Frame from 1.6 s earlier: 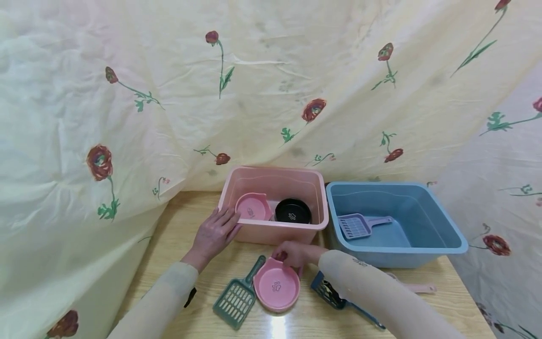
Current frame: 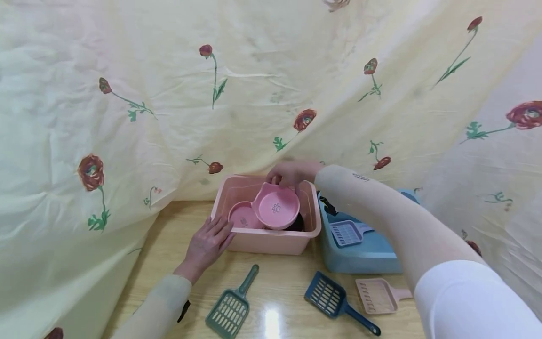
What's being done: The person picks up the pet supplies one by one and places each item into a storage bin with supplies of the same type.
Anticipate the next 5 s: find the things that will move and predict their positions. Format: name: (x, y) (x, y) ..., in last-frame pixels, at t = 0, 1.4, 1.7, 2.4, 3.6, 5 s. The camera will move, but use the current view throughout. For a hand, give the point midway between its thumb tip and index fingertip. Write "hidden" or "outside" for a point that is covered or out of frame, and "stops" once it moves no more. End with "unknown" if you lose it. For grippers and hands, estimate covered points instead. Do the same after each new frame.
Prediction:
pink cat-ear pet bowl: (277, 207) (285, 216) stops
right hand: (282, 187) (284, 187) (288, 196) (307, 201) (367, 238) (387, 275)

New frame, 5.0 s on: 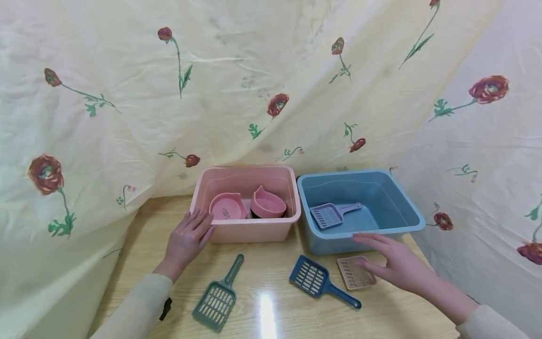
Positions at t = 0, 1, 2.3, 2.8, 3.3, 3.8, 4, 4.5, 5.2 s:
dark blue litter scoop: (320, 282) (320, 282) (320, 282) (318, 281) (314, 288) (304, 289) (298, 285) (295, 242) (318, 191)
right hand: (363, 253) (346, 283) (340, 294) (339, 293) (338, 291) (328, 288) (323, 283) (324, 243) (346, 194)

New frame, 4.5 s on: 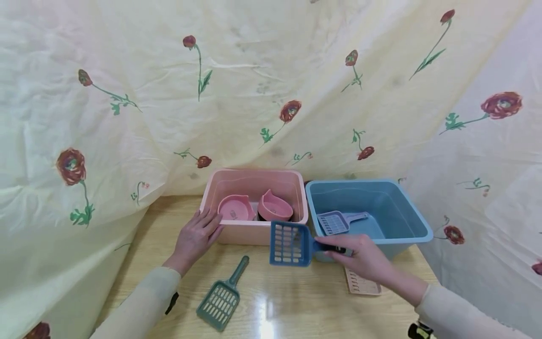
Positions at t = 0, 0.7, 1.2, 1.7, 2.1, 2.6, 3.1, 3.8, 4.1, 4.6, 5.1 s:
dark blue litter scoop: (302, 245) (327, 197) (336, 196) (338, 209) (339, 212) (341, 227) stops
right hand: (330, 247) (354, 201) (363, 201) (362, 208) (362, 207) (362, 203) (374, 221) (396, 270) (397, 279) (399, 282) (395, 285)

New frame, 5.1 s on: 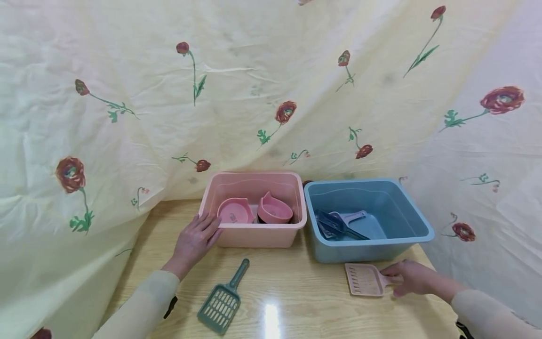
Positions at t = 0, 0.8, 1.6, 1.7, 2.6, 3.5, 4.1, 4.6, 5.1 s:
pale pink litter scoop: (373, 280) (364, 287) (335, 251) (335, 242) (358, 170) (338, 218) stops
right hand: (396, 284) (384, 288) (354, 261) (354, 252) (367, 184) (377, 184) (380, 213) (401, 223) (405, 229)

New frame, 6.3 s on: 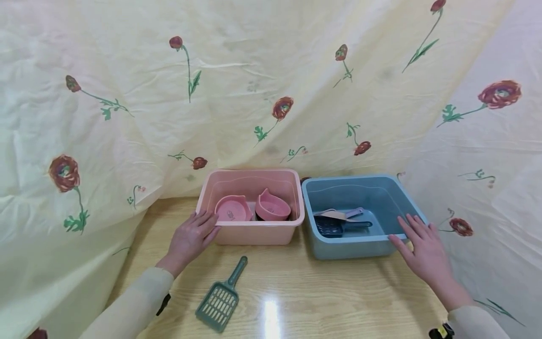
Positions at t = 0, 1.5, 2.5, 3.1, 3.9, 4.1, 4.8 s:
green litter scoop: (222, 298) (222, 298) (223, 297) (222, 293) (222, 280) (224, 269) (263, 251)
left hand: (227, 223) (240, 265) (253, 272) (265, 297) (259, 293) (261, 283) (294, 238)

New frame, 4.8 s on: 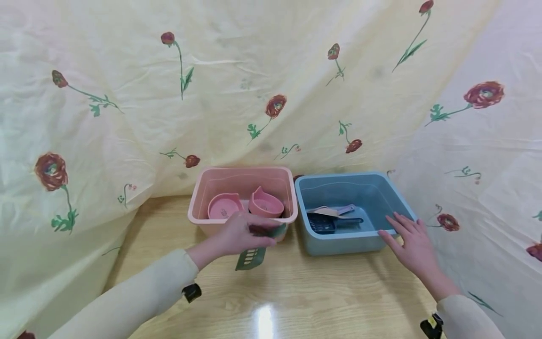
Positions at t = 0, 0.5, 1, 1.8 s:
green litter scoop: (257, 249) (292, 213) (323, 193) (327, 221)
left hand: (288, 235) (317, 187) (340, 164) (337, 175)

